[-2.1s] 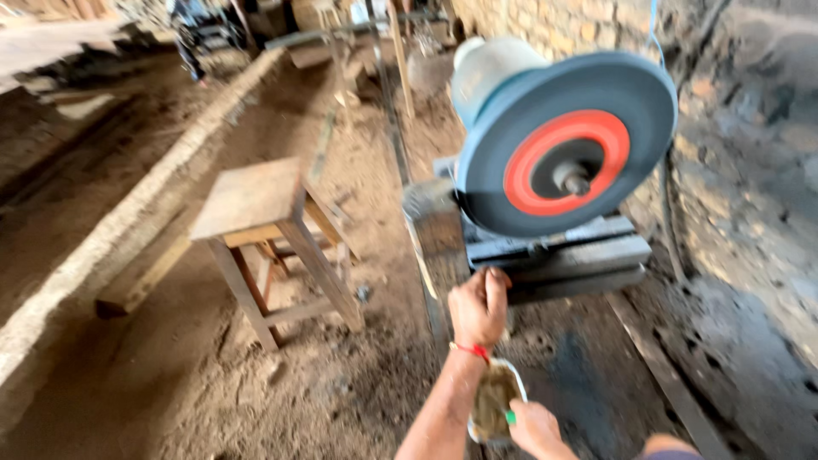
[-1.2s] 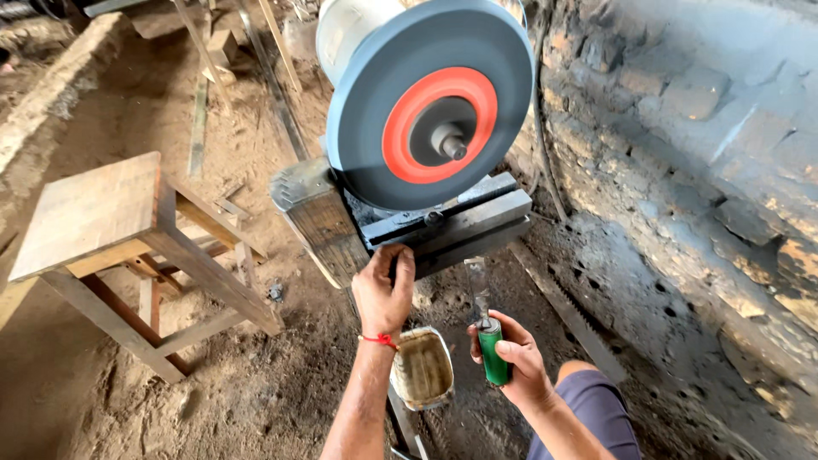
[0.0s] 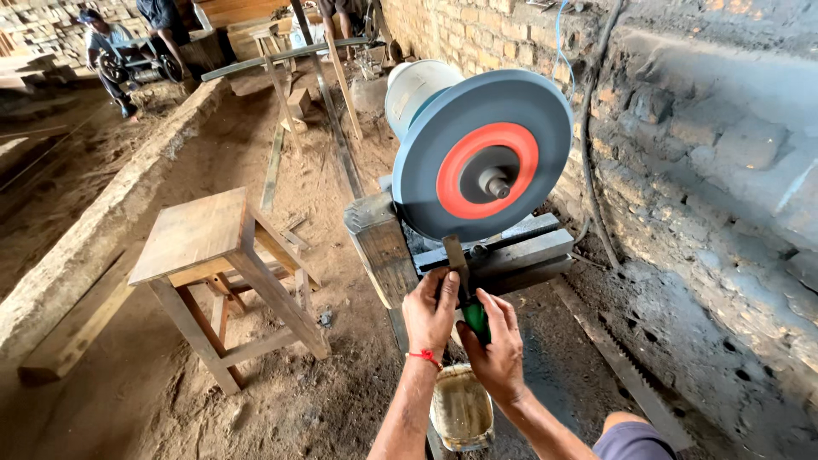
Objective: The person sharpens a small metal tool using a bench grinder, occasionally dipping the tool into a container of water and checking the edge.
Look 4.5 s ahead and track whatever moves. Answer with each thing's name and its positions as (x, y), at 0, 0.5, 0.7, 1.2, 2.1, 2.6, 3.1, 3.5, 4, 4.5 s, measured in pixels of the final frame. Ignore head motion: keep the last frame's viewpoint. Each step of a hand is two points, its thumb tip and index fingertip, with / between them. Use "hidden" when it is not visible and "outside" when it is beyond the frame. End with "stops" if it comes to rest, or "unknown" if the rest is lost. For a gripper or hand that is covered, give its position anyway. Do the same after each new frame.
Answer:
right hand: (465, 325)/(482, 290) (460, 319)/(471, 282) stops

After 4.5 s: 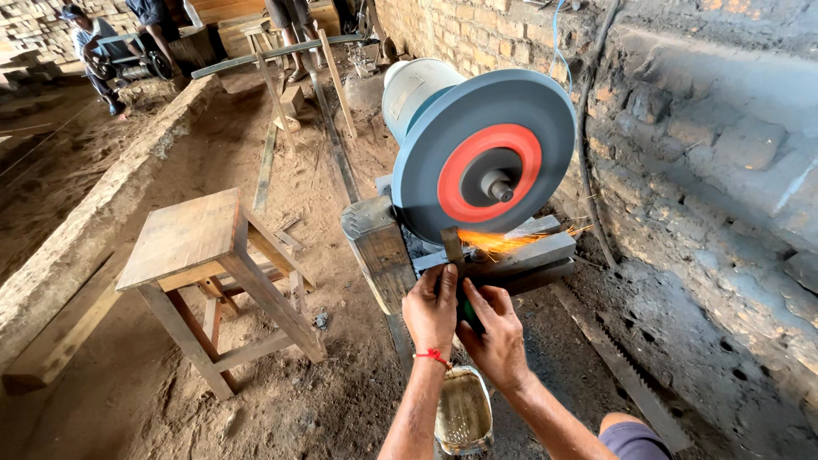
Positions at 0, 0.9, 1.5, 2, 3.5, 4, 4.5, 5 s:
green-handled flat chisel: (460, 289) (466, 290) (463, 290) (511, 411) (472, 409) (468, 400) (487, 406) (544, 384)
left hand: (452, 266)/(448, 269) (458, 264)/(451, 266) (454, 268)/(449, 267) (444, 279)/(450, 277) (442, 284)/(449, 282) (443, 280)/(447, 276) (438, 283)/(446, 282) (446, 282)/(457, 283)
right hand: (464, 322)/(470, 280) (461, 323)/(473, 281) (462, 320)/(471, 280) (512, 432)/(515, 405) (479, 419)/(475, 412) (478, 413)/(474, 407) (495, 405)/(492, 394) (569, 397)/(547, 373)

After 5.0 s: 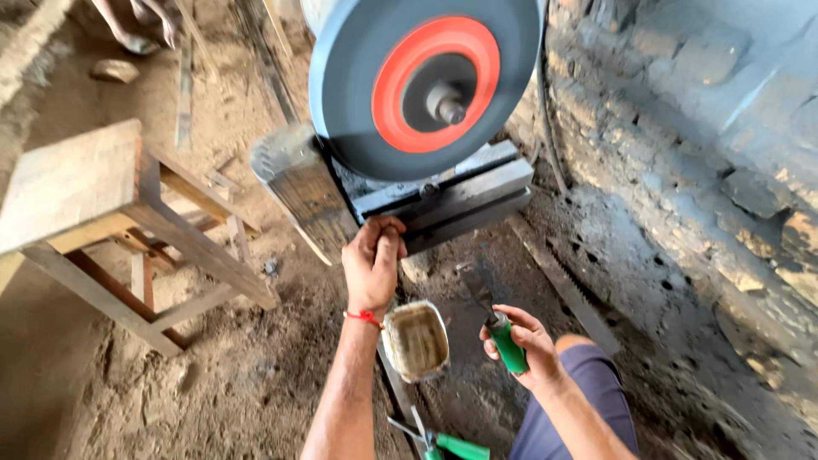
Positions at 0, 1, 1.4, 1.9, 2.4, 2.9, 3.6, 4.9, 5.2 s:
green-handled flat chisel: (495, 321) (442, 254) (424, 246) (405, 244) (405, 234) (403, 229) stops
left hand: (388, 228)/(400, 229) (389, 227)/(395, 238) (406, 238)/(402, 234) (392, 218)/(399, 219) (392, 214)/(393, 212) (391, 211)/(391, 210) stops
right hand: (518, 332)/(497, 310) (460, 271)/(448, 244) (429, 272)/(438, 239) (408, 274)/(420, 235) (409, 263)/(419, 222) (406, 261)/(413, 219) (409, 263)/(409, 218) stops

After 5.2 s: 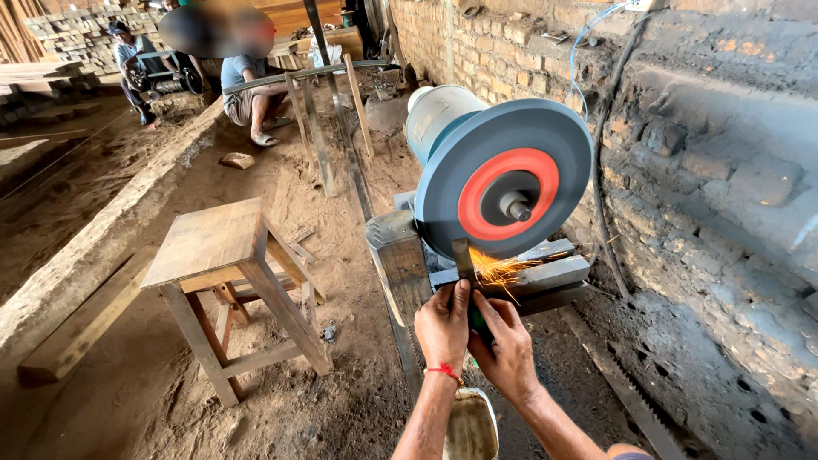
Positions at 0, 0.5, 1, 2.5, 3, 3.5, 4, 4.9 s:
green-handled flat chisel: (472, 299) (472, 300) (473, 303) (471, 305) (469, 305) (470, 306) (472, 306) (523, 452)
left hand: (465, 281)/(461, 284) (466, 282)/(462, 288) (467, 283)/(463, 291) (464, 285)/(462, 293) (462, 285)/(460, 290) (463, 284)/(461, 292) (465, 284)/(464, 296) (458, 302)/(467, 314)
right hand: (476, 332)/(480, 291) (477, 333)/(481, 292) (475, 334)/(481, 293) (471, 337)/(478, 295) (473, 337)/(477, 295) (473, 337)/(478, 295) (472, 338)/(480, 297) outside/(531, 445)

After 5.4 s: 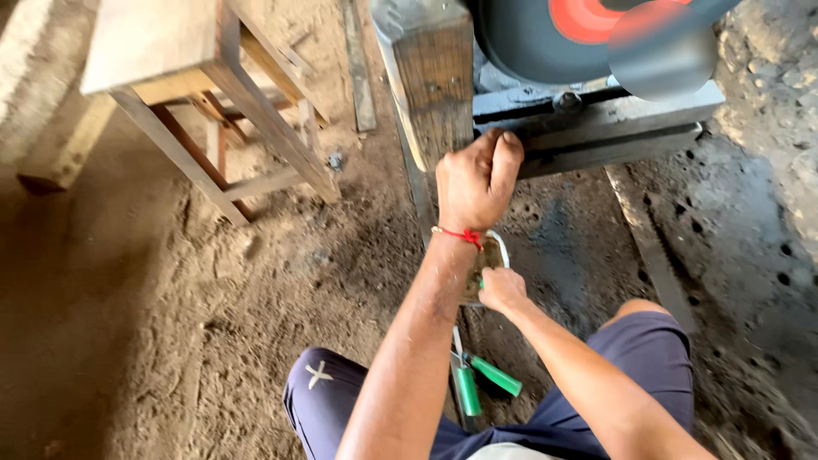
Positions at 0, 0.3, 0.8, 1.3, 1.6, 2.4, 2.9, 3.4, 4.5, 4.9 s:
green-handled flat chisel: (482, 284) hidden hidden hidden hidden (556, 293) (548, 196) (540, 175) (531, 152) (537, 139)
left hand: (510, 132)/(511, 150) (495, 116)/(497, 139) (502, 116)/(509, 139) (498, 116)/(507, 140) (495, 113)/(504, 135) (512, 126)/(525, 143) (549, 162)/(542, 149) (539, 158)/(532, 143) (532, 112)/(524, 112) (532, 111)/(524, 106)
right hand: (486, 290)/(489, 282) (472, 279)/(476, 269) (428, 208)/(432, 197) (431, 207)/(434, 194) (431, 209)/(435, 196) (581, 297)/(568, 268) (569, 214)/(550, 181) (552, 193)/(539, 159) (529, 184)/(559, 141) (534, 170)/(565, 124)

